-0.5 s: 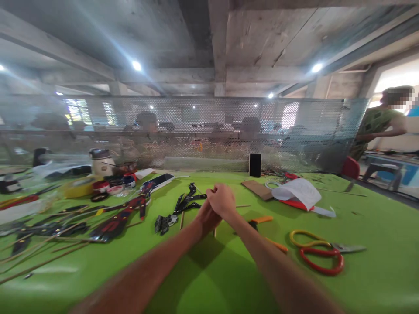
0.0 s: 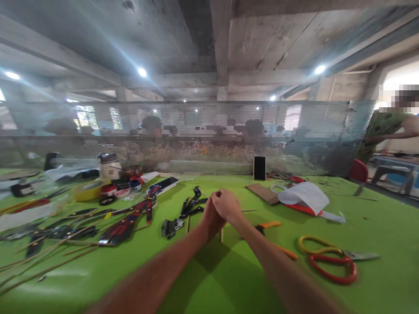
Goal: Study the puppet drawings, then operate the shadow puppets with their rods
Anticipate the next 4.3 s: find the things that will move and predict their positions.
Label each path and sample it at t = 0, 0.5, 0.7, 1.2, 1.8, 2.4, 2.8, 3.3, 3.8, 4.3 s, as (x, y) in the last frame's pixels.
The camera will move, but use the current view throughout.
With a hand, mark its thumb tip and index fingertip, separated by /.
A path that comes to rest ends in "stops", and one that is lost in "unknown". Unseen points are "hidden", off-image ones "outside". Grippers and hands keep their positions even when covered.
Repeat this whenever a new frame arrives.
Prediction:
black shadow puppet with rods: (191, 207) (191, 207) (190, 207) (208, 204) (203, 203) (200, 197) (199, 195) (194, 199) (185, 204) (185, 203)
right hand: (214, 193)/(215, 198) (213, 194)/(215, 199) (212, 193)/(212, 193) (221, 199)/(218, 194) (220, 207)/(217, 204) (226, 199)/(224, 194) (221, 203)/(217, 197) (217, 206)/(212, 208) (212, 208)/(206, 206) (216, 210)/(212, 210)

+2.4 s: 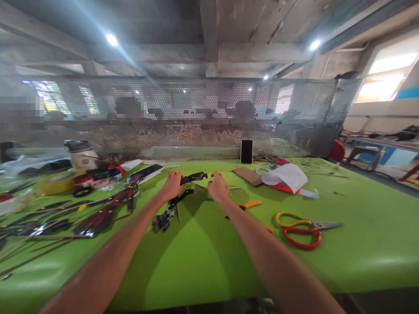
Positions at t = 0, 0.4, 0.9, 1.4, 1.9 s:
black shadow puppet with rods: (187, 181) (185, 180) (179, 184) (169, 190) (169, 188)
left hand: (183, 185)/(183, 180) (177, 183)/(179, 179) (173, 182)/(178, 178) (170, 185)/(174, 182) (169, 182)/(173, 181)
right hand: (212, 182)/(210, 178) (206, 187)/(203, 181) (203, 190)/(198, 192) (197, 191)/(192, 190) (202, 193)/(198, 193)

